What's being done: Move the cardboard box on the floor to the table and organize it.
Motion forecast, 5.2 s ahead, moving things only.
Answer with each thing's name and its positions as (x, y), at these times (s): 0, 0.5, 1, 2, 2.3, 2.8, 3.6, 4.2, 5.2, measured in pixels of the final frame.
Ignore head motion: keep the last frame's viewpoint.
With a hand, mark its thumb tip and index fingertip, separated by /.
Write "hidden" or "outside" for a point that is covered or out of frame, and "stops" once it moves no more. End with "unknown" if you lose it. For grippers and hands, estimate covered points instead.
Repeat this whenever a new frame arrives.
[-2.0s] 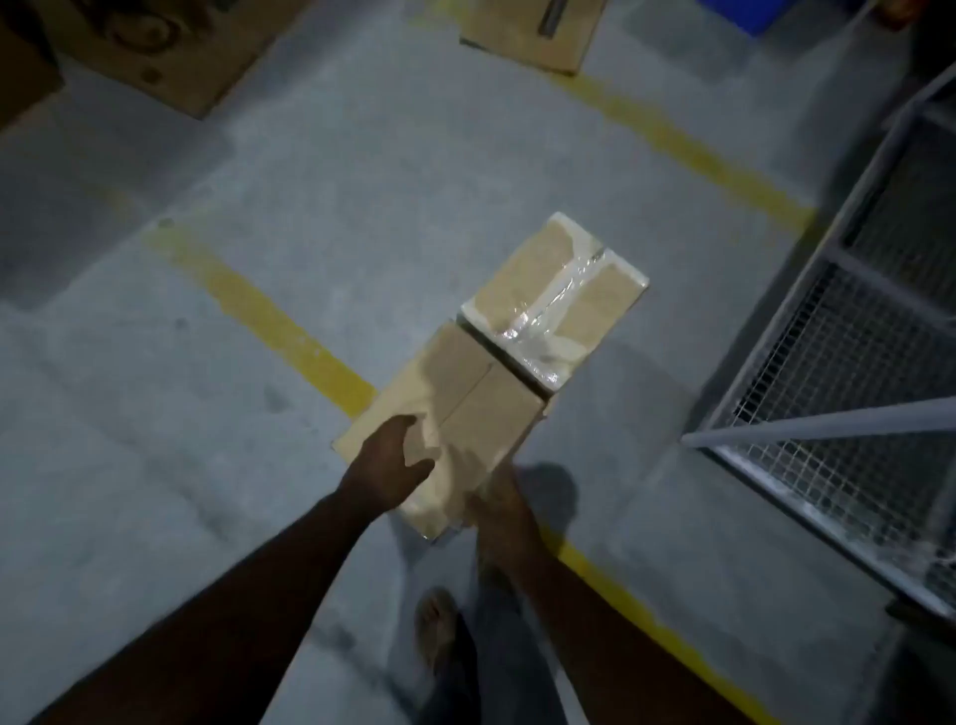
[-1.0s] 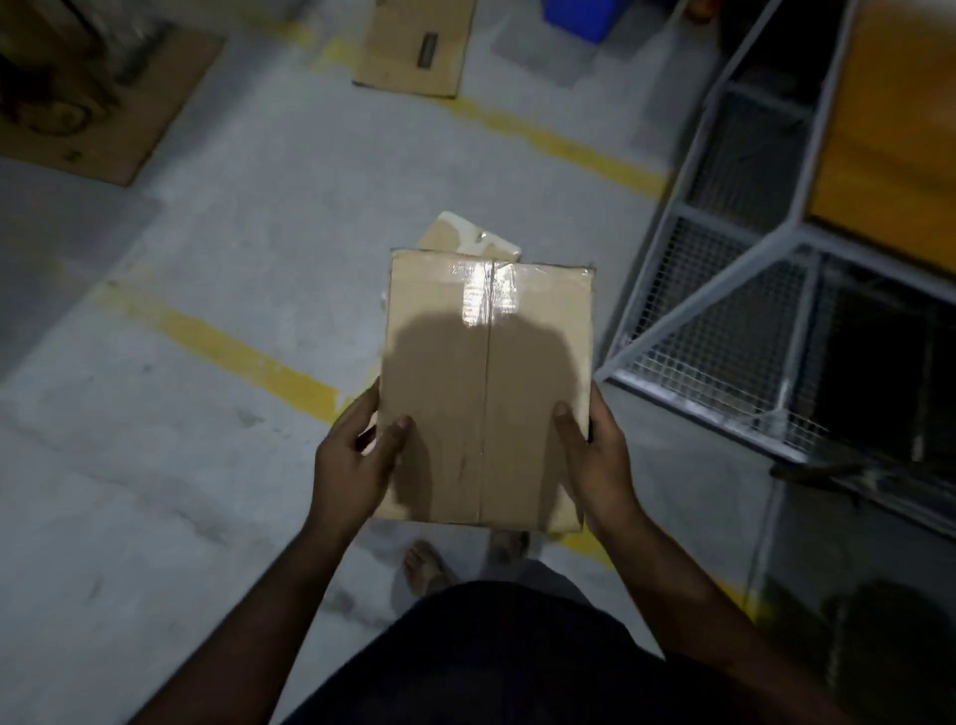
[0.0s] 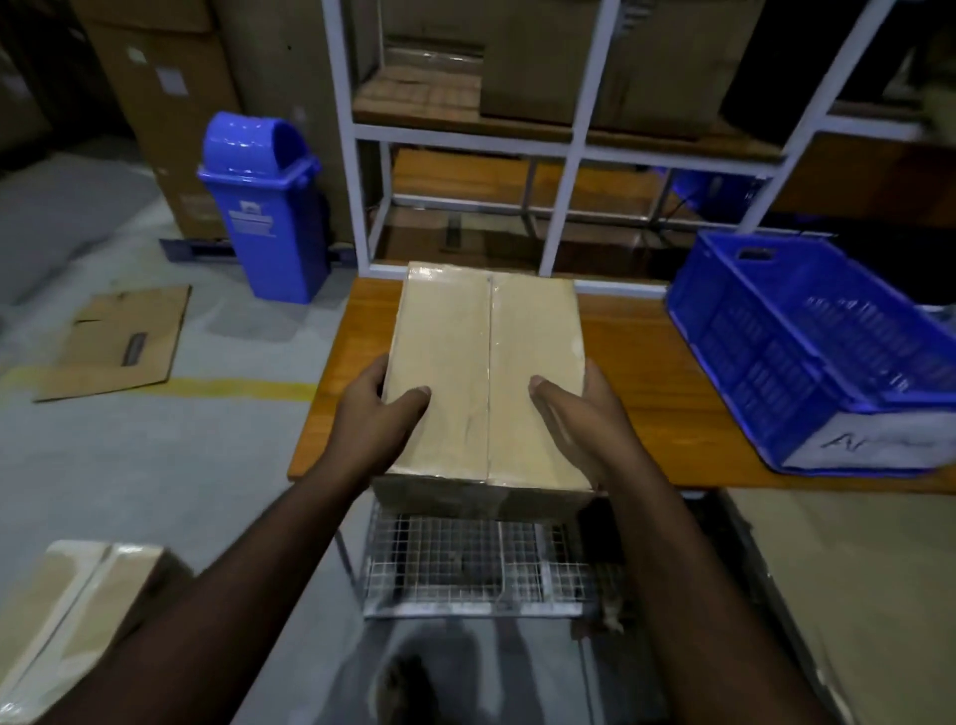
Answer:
brown cardboard box with torn hole and labels: (485, 386) (502, 334) (510, 326) (527, 304) (527, 304) (530, 300) (554, 268) (564, 284) (570, 269)
left hand: (423, 389)/(416, 356) (465, 322)/(449, 303) (500, 280)/(490, 259) (520, 312)/(514, 293) (518, 313)/(520, 307) (509, 314)/(510, 308) (522, 262)/(507, 241) (539, 286)/(490, 274) (534, 278)/(524, 258)
right hand: (531, 378)/(555, 354) (538, 316)/(555, 313) (518, 279)/(531, 262) (533, 319)/(526, 308) (547, 314)/(539, 306) (559, 321)/(559, 319) (588, 278)/(573, 284) (639, 306)/(611, 315) (542, 276)/(545, 262)

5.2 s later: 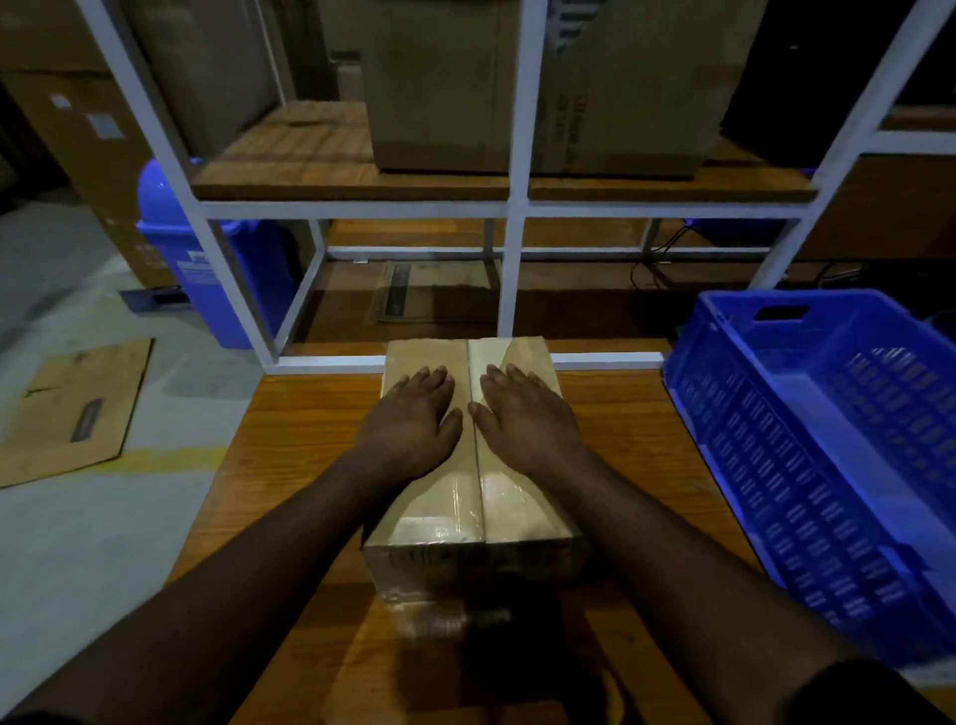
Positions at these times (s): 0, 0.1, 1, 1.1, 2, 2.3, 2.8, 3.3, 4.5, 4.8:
brown cardboard box with torn hole and labels: (475, 466) (475, 466) (475, 466) (475, 466) (430, 444) (444, 414) (455, 430) (451, 411) (451, 411) (460, 414)
left hand: (459, 407)/(450, 370) (457, 426)/(448, 385) (445, 465)/(451, 434) (446, 464)/(450, 433) (367, 483)/(371, 421) (422, 429)/(388, 361) (432, 317)/(427, 267) (443, 321)/(435, 281) (439, 417)/(447, 368) (435, 420)/(416, 348)
right hand: (472, 402)/(482, 371) (474, 425)/(484, 393) (503, 495)/(492, 475) (504, 491)/(491, 473) (528, 405)/(510, 432) (476, 442)/(525, 407) (491, 282)/(496, 245) (453, 306)/(459, 274) (487, 407)/(475, 380) (503, 409)/(524, 341)

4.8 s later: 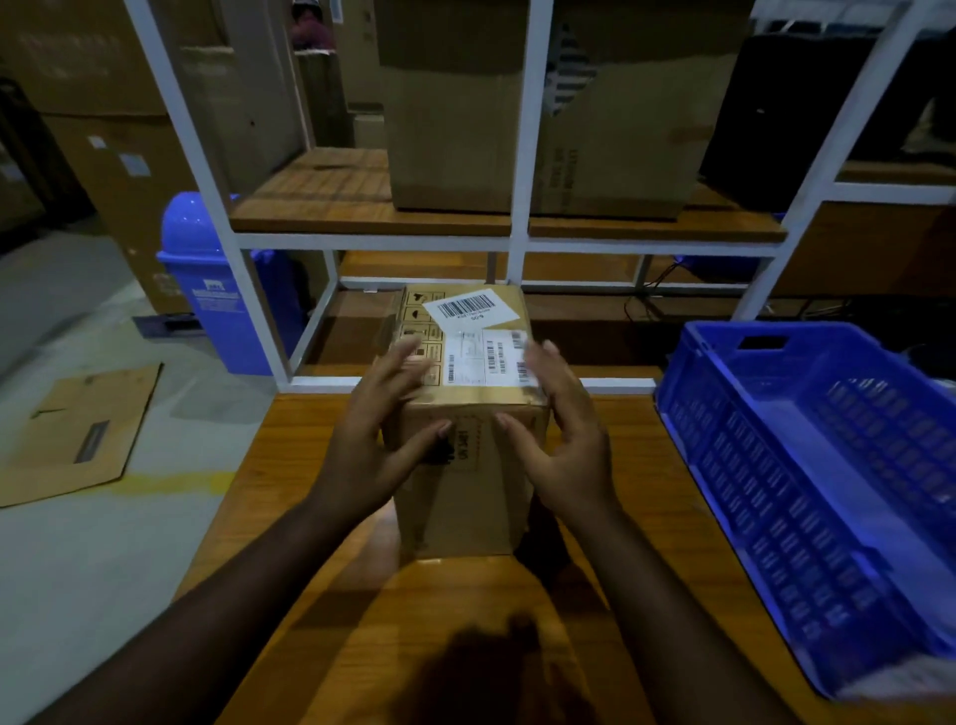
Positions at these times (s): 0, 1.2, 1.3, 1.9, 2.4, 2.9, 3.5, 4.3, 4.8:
brown cardboard box with torn hole and labels: (466, 419) (451, 464) (453, 461) (453, 461) (453, 461) (453, 461) (450, 459) (457, 423) (453, 467)
left hand: (444, 422)/(429, 359) (424, 354)/(414, 327) (427, 360)/(429, 331) (438, 388)/(442, 357) (440, 395)/(449, 362) (438, 427)/(453, 396) (438, 508)/(447, 447) (430, 313)/(420, 254) (431, 361)/(434, 332)
right hand: (504, 415)/(523, 354) (456, 367)/(454, 348) (452, 372)/(450, 348) (454, 385)/(455, 362) (457, 397)/(454, 372) (468, 426)/(464, 399) (472, 489)/(470, 463) (495, 331)/(530, 267) (453, 358)/(441, 336)

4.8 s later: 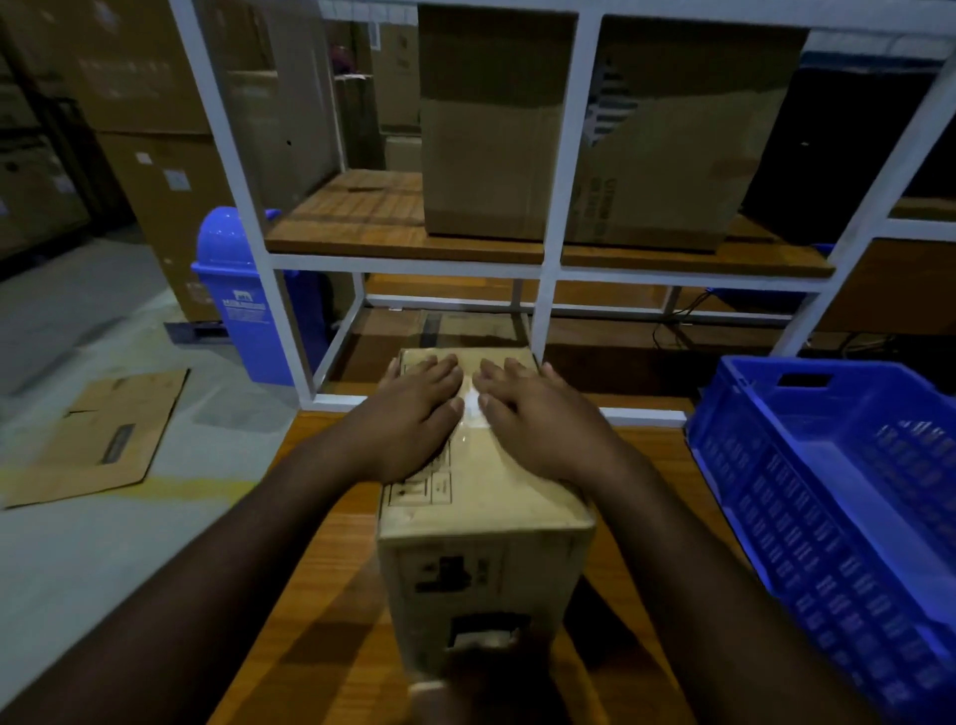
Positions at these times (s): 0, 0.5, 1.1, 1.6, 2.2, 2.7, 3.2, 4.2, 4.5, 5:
brown cardboard box with torn hole and labels: (481, 508) (470, 489) (470, 489) (482, 492) (487, 530) (492, 538) (480, 552) (480, 552) (480, 552) (488, 528)
left hand: (461, 395)/(464, 362) (447, 412)/(464, 386) (459, 476)/(472, 410) (450, 502)/(465, 472) (466, 446)/(421, 337) (470, 446)/(462, 370) (465, 460)/(487, 421) (450, 587)/(477, 501) (454, 572)/(477, 489) (459, 478)/(438, 421)
right hand: (484, 392)/(471, 367) (478, 416)/(477, 392) (490, 427)/(477, 407) (495, 505)/(480, 477) (474, 464)/(566, 334) (505, 445)/(508, 364) (507, 457)/(492, 402) (485, 610)/(472, 499) (507, 574)/(489, 507) (540, 464)/(552, 432)

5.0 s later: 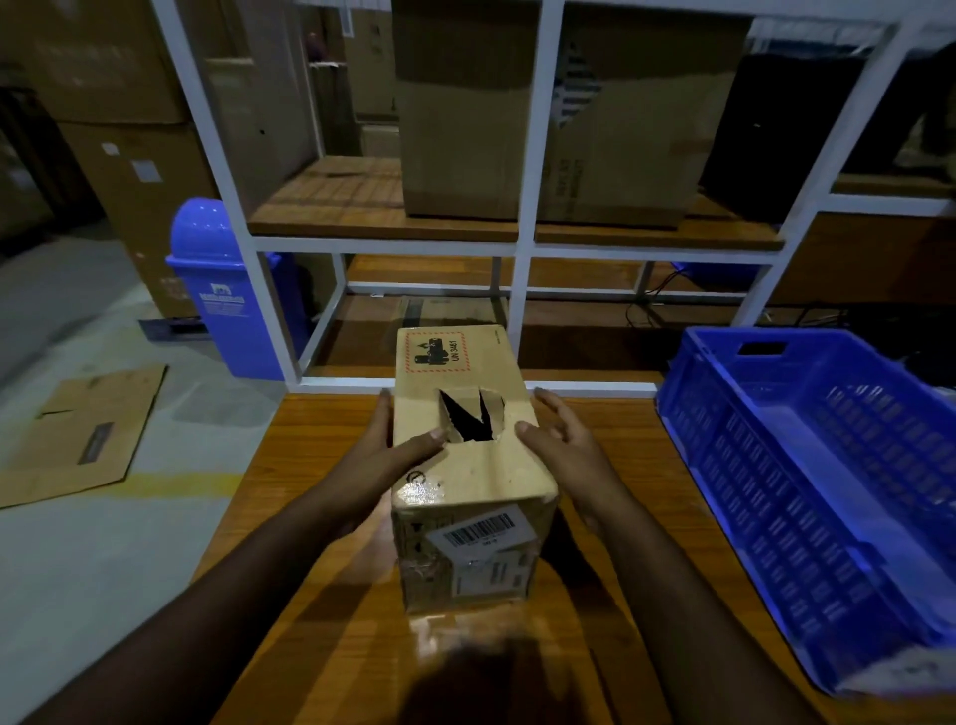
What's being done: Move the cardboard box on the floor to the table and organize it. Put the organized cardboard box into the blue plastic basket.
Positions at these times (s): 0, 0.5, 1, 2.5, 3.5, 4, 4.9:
brown cardboard box with torn hole and labels: (469, 463) (381, 468) (352, 435) outside (842, 374) (821, 365) hidden
left hand: (443, 433)/(422, 385) (307, 435)/(306, 403) (316, 451)/(316, 415) outside/(906, 234) (817, 392)/(822, 321) (792, 377)/(802, 305) outside
right hand: (517, 421)/(528, 393) (458, 455)/(458, 472) (439, 476)/(490, 421) outside (924, 331)/(923, 366) (909, 321)/(911, 356) outside

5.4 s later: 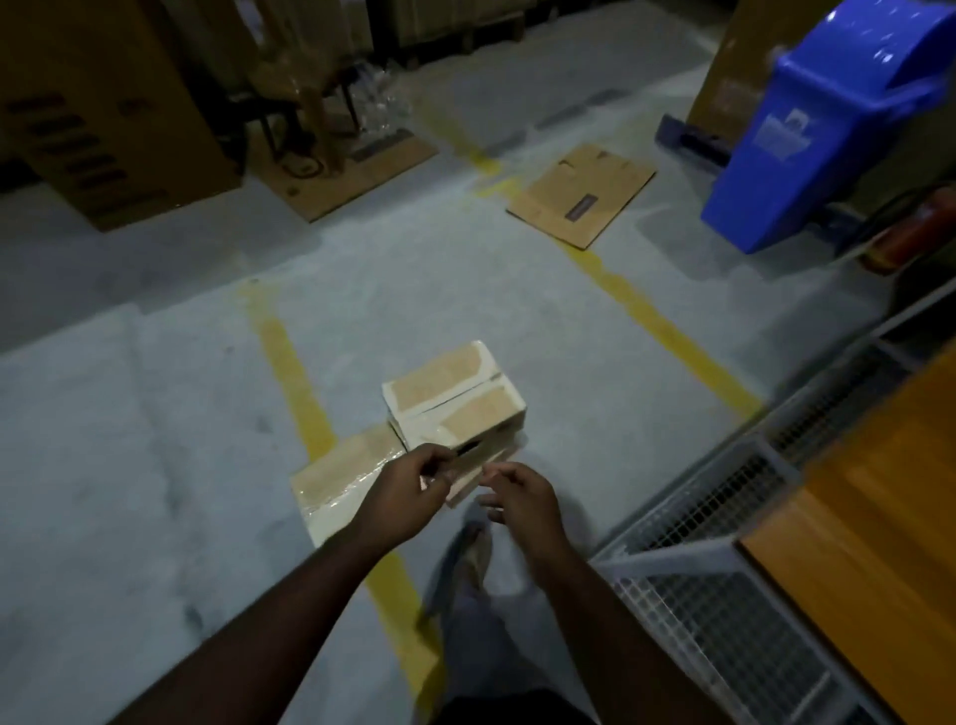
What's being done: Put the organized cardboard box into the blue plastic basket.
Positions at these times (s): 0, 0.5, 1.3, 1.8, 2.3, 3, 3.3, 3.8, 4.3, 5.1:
taped cardboard box with white peeled patches: (454, 404) (456, 403) (516, 367) outside outside outside stops
left hand: (447, 476)/(454, 461) (460, 389)/(436, 362) (460, 350)/(453, 315) (860, 498)/(886, 416) outside outside outside outside outside outside
right hand: (487, 479)/(479, 478) (478, 414)/(481, 430) (547, 401)/(561, 389) outside outside outside outside outside outside outside

